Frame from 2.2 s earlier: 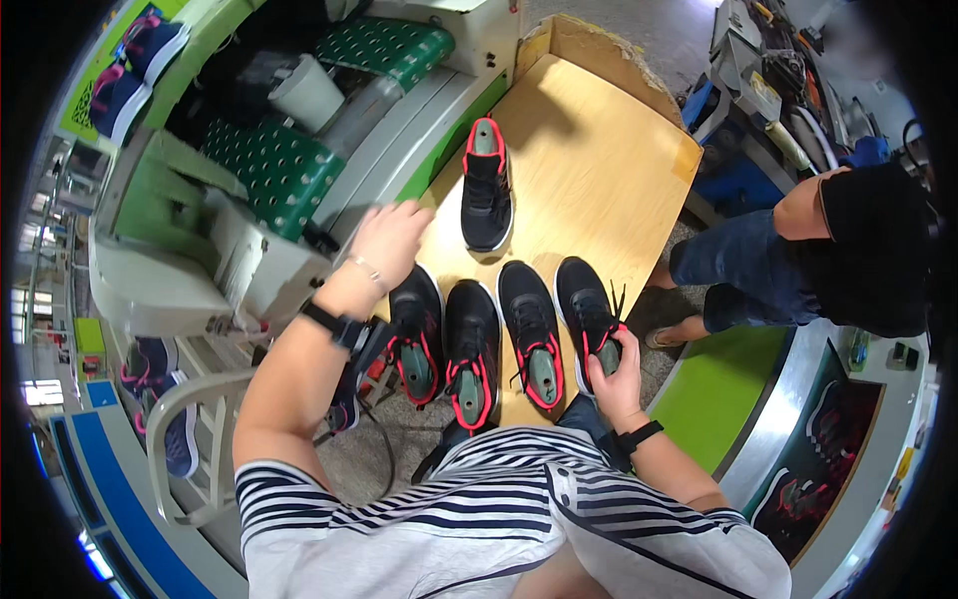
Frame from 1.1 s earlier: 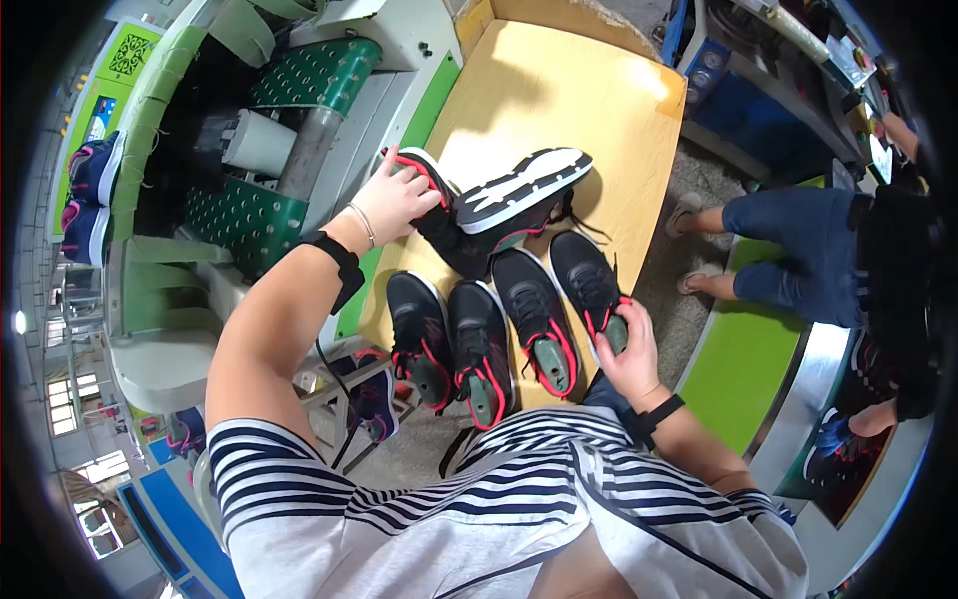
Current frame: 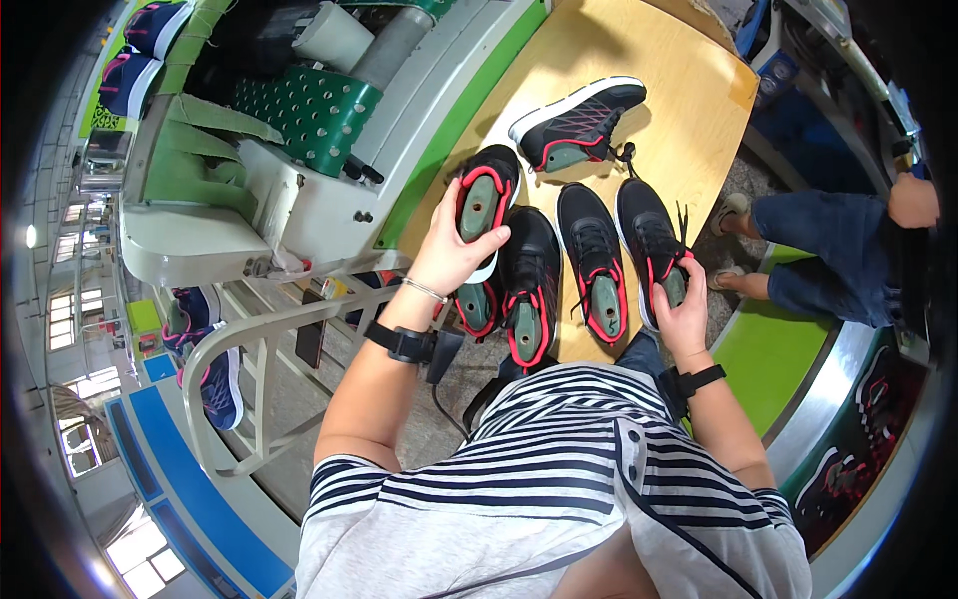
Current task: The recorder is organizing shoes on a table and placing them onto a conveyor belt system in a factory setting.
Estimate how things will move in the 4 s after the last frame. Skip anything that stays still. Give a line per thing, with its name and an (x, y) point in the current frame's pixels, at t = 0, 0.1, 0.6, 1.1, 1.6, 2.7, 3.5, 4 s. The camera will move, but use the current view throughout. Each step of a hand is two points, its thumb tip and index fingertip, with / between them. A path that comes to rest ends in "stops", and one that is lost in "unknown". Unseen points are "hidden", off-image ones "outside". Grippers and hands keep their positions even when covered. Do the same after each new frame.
black sneaker with red trim: (653, 244) (652, 246) (651, 246) (649, 247) (647, 251) outside outside outside
black sneaker with red trim: (484, 207) (482, 209) (473, 212) (481, 209) (474, 212) (301, 104) (254, 78) (254, 78)
black sneaker with red trim: hidden hidden hidden (664, 153) (664, 153) (664, 153) (654, 242) (651, 240)
left hand: (497, 228)/(456, 182) (467, 175)/(442, 167) (468, 173)/(475, 161) (467, 174)/(479, 174) (473, 173)/(478, 148) (292, 61)/(250, 96) (585, 270)/(590, 241) (521, 288)/(524, 264)

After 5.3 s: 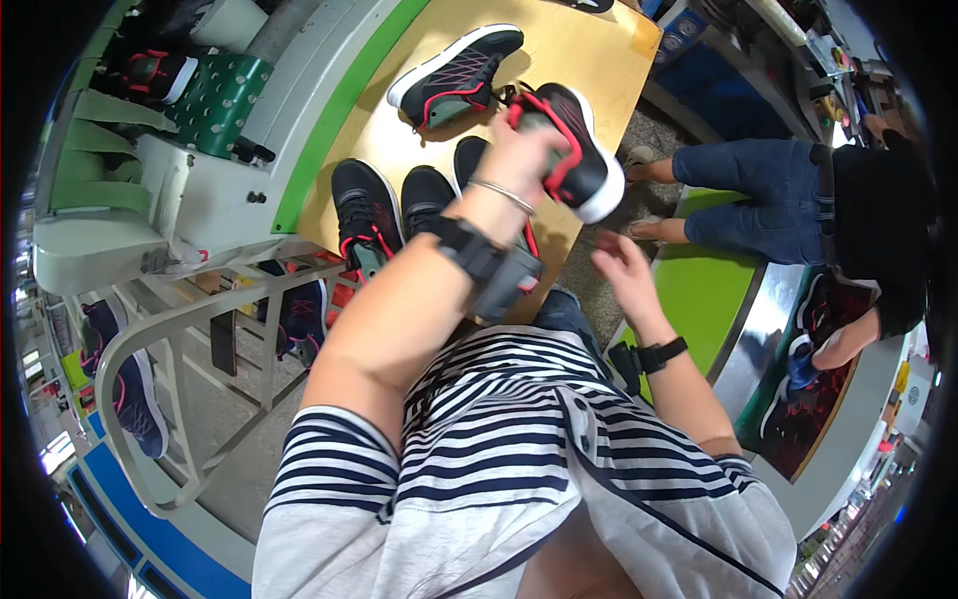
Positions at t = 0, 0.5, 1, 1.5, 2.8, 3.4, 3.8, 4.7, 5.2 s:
black sneaker with red trim: (476, 165) (518, 186) outside outside outside outside outside outside hidden
black sneaker with red trim: (455, 78) (455, 78) (455, 78) (455, 78) (505, 187) (504, 178) (504, 183) (202, 77) (106, 155)
black sneaker with red trim: (569, 150) (215, 95) (193, 97) (166, 62) (166, 62) (166, 62) (166, 62) (166, 62) hidden
black sneaker with red trim: hidden outside outside outside (556, 185) (555, 179) (556, 181) outside outside
left hand: (562, 136)/(525, 106) (208, 76)/(156, 89) (189, 82)/(172, 80) (187, 45)/(118, 42) (496, 141)/(485, 135) (491, 217)/(504, 202) (504, 220)/(495, 181) (225, 78)/(169, 87) unknown
right hand: (592, 256)/(597, 233) (572, 193)/(569, 148) outside (598, 35)/(604, 12) (545, 137)/(548, 126) (566, 199)/(565, 186) (547, 222)/(568, 185) outside (495, 181)/(487, 167)

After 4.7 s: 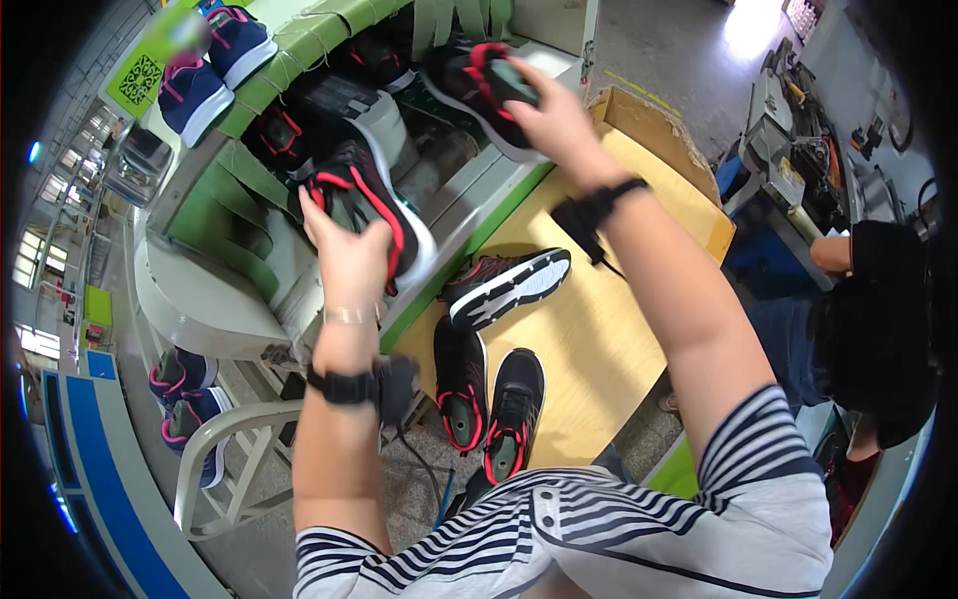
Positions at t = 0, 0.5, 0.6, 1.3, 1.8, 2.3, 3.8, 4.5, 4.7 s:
black sneaker with red trim: (364, 202) (284, 148) stops
black sneaker with red trim: (486, 97) (457, 91) (451, 90) (414, 85) stops
black sneaker with red trim: (506, 288) (506, 288) (506, 288) (506, 288) (506, 288) (506, 288) (490, 289) (554, 293) (626, 341)
black sneaker with red trim: hidden (610, 341) (610, 341) (610, 341) (610, 341) (610, 341) (655, 266) (593, 400) (593, 400)
right hand: (514, 110)/(523, 62) (572, 364)/(569, 350) (585, 397)/(581, 390) (593, 435)/(589, 428) (596, 437)/(591, 430) (599, 434)/(594, 427) (621, 303)/(657, 275) (602, 378)/(623, 346) (635, 371)/(657, 333)

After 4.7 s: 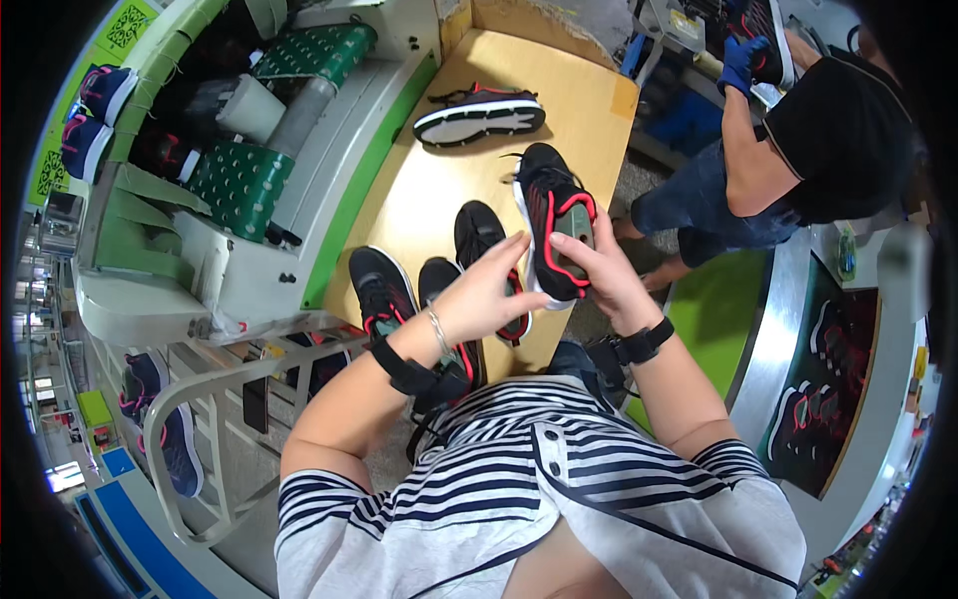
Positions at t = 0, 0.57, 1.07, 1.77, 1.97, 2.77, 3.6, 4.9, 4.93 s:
black sneaker with red trim: (554, 222) (552, 283) (554, 285) (554, 276) (555, 279) (553, 271) (285, 57) (261, 53) (261, 53)
black sneaker with red trim: (488, 258) (499, 274) (503, 271) (501, 268) (504, 269) (499, 260) (218, 169) (186, 154) (186, 154)
black sneaker with red trim: (479, 117) (479, 117) (479, 117) (479, 117) (479, 117) (479, 117) hidden (551, 194) (545, 196)
black sneaker with red trim: hidden hidden hidden hidden hidden (441, 92) hidden (510, 250) (506, 252)
left hand: (528, 280)/(517, 227) (471, 233)/(472, 212) (488, 297)/(478, 279) (498, 300)/(498, 286) (495, 283)/(497, 270) (526, 297)/(477, 247) (221, 153)/(168, 157) (519, 200)/(506, 199) (516, 222)/(491, 204)
right hand: (561, 241)/(580, 203) (539, 244)/(543, 221) (536, 261)/(529, 242) (572, 312)/(572, 301) (563, 301)/(563, 288) (550, 327)/(579, 273) (316, 68)/(308, 21) (563, 226)/(575, 192) (553, 233)/(568, 191)

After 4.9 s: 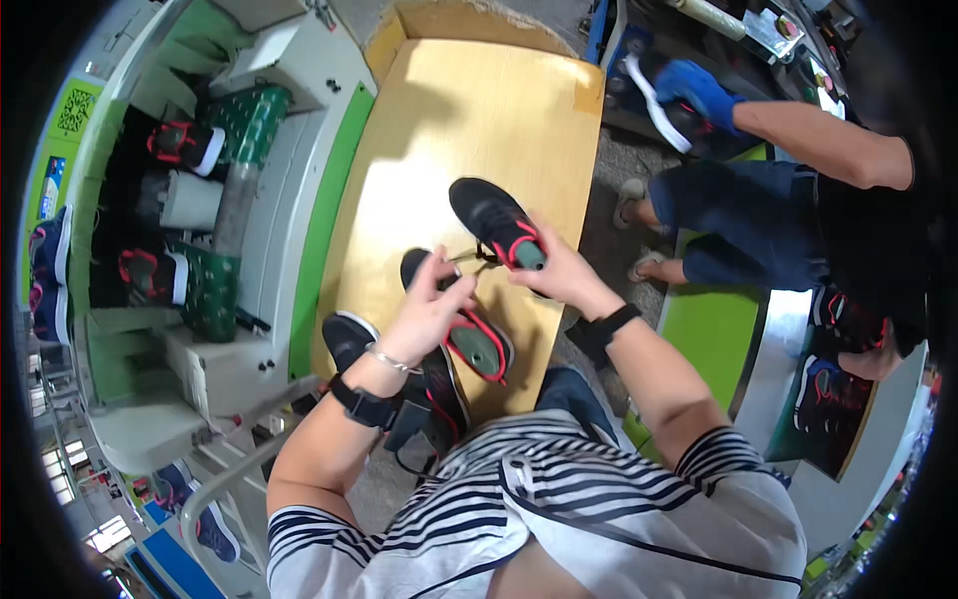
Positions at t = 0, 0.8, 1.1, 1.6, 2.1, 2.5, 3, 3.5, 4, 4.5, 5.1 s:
black sneaker with red trim: (501, 229) (503, 314) (495, 318) (499, 315) (498, 304) (493, 312) (502, 285) (211, 164) (165, 175) stops
black sneaker with red trim: (458, 317) (457, 320) (447, 326) (455, 318) (451, 314) (449, 317) (443, 302) (169, 287) (137, 292) stops
black sneaker with red trim: (669, 105) (669, 105) (669, 105) (669, 105) (669, 105) (669, 105) (669, 105) (669, 105) (365, 275) (437, 276) (472, 279)
black sneaker with red trim: hidden hidden hidden hidden hidden hidden outside outside (402, 178) (509, 203) (566, 209)
left hand: (467, 278)/(444, 251) (442, 281)/(443, 278) (460, 352)/(460, 339) (442, 298)/(443, 280) (478, 321)/(454, 276) (487, 337)/(443, 286) (482, 329)/(440, 287) (181, 298)/(135, 293) (330, 265)/(310, 249) (392, 274)/(377, 271) (487, 327)/(432, 286)
right hand: (518, 266)/(530, 213) (495, 259)/(493, 255) (528, 356)/(526, 341) (516, 302)/(518, 284) (517, 270)/(506, 256) (521, 297)/(531, 276) (516, 333)/(546, 276) (272, 140)/(285, 75) (406, 250)/(383, 195) (538, 237)/(545, 197) (582, 232)/(594, 207)

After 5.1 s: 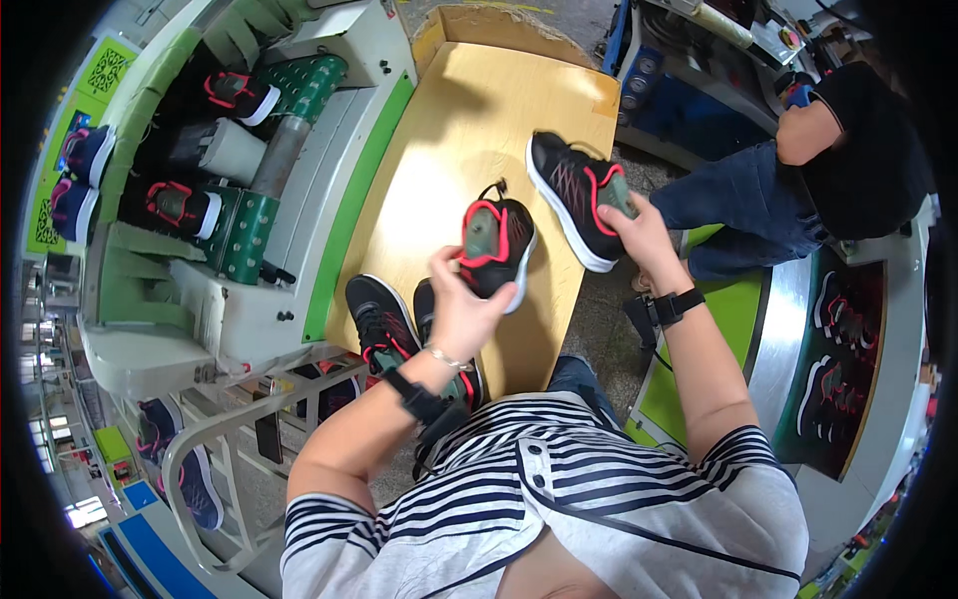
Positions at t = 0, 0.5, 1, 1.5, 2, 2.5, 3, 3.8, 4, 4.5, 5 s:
black sneaker with red trim: (495, 252) (481, 310) (500, 301) (502, 309) (496, 309) (497, 308) (501, 306) (204, 221) (196, 206) stops
black sneaker with red trim: (581, 198) (548, 259) (543, 258) (545, 276) (539, 282) (541, 279) (544, 278) (267, 85) (269, 81) (252, 85) (252, 85)
black sneaker with red trim: hidden hidden (428, 176) (428, 176) (428, 176) (428, 176) (428, 176) (428, 176) (428, 176) (432, 171) (491, 179)
left hand: (512, 288)/(461, 249) (436, 280)/(462, 278) (520, 311)/(476, 279) (510, 299)/(512, 292) (506, 319)/(503, 311) (500, 329)/(488, 325) (497, 308)/(481, 292) (217, 231)/(156, 225) (215, 193)/(160, 210) (405, 188)/(377, 203) (516, 242)/(487, 191)
right hand: (599, 208)/(608, 191) (517, 344)/(536, 288) (565, 279)/(574, 243) (562, 243)/(554, 222) (553, 300)/(561, 295) (546, 312)/(559, 278) (539, 320)/(578, 268) (283, 91)/(292, 42) (306, 128)/(289, 87) (490, 242)/(481, 234) (481, 196)/(498, 156)

